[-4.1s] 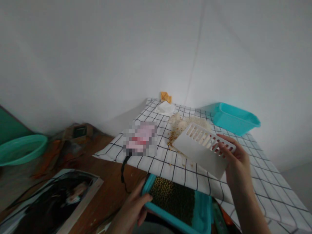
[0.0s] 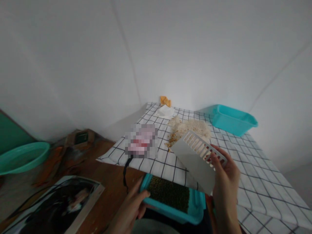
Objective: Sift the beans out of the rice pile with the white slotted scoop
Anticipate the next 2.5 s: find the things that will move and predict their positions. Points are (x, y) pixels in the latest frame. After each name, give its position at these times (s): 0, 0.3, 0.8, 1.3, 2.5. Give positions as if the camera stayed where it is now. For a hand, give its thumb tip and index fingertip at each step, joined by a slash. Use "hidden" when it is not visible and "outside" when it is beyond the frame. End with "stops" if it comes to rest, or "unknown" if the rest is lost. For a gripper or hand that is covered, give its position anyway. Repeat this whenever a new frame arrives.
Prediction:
white slotted scoop: (198, 158) (199, 157) (197, 156) (193, 148) (187, 148)
left hand: (151, 193)/(149, 182) (150, 192)/(149, 181) (149, 192)/(148, 178) (147, 191)/(146, 177) (146, 190)/(147, 176)
right hand: (212, 153)/(213, 147) (212, 150)/(213, 144) (209, 150)/(211, 144) (204, 144)/(205, 138) (196, 141)/(196, 136)

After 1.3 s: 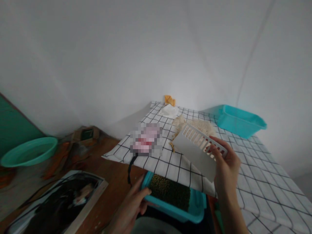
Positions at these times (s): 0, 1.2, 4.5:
white slotted scoop: (199, 149) (192, 148) (213, 129)
right hand: (211, 145)/(211, 139) (202, 141)/(202, 136) (228, 130)/(223, 129)

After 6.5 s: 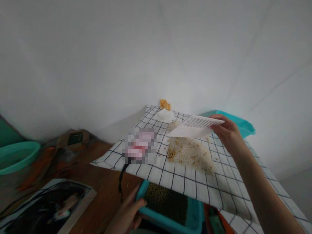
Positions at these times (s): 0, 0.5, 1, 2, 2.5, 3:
white slotted scoop: (196, 126) (195, 148) (192, 161) (198, 167) stops
pile of rice mixed with beans: (189, 151) (189, 151) (187, 143) stops
right hand: (210, 126)/(211, 121) (205, 148)/(203, 143) (204, 163)/(201, 157) (211, 169)/(208, 165) (211, 168)/(209, 162) (208, 167)/(207, 162)

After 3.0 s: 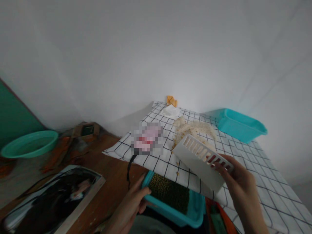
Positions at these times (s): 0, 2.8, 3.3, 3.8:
white slotted scoop: (202, 162) (228, 151) (240, 182) (242, 187)
right hand: (214, 163)/(213, 158) (242, 157)/(238, 152) (261, 183)/(256, 179) (261, 186)/(257, 182)

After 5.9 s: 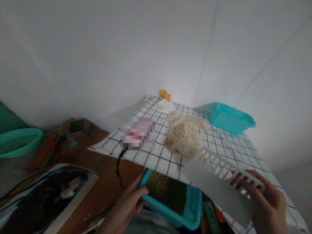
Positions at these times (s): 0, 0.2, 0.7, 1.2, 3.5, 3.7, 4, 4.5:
white slotted scoop: (223, 183) (226, 181) (221, 179) (217, 185) (189, 141) (187, 143) (189, 142) (180, 147)
teal tray of beans: (170, 198) (170, 198) (170, 198) (171, 198) (161, 188) (159, 186) stops
left hand: (151, 189)/(153, 175) (150, 190)/(152, 176) (150, 190)/(152, 175) (150, 189)/(151, 174) (141, 182)/(142, 170) (139, 181)/(141, 169) (139, 182)/(139, 170) (138, 181)/(138, 168)
right hand: (241, 177)/(238, 177) (243, 176)/(243, 174) (237, 171)/(235, 175) (237, 177)/(234, 179) (198, 140)/(196, 139) (197, 144)/(194, 144) (201, 146)/(196, 145) (192, 150)/(187, 150)

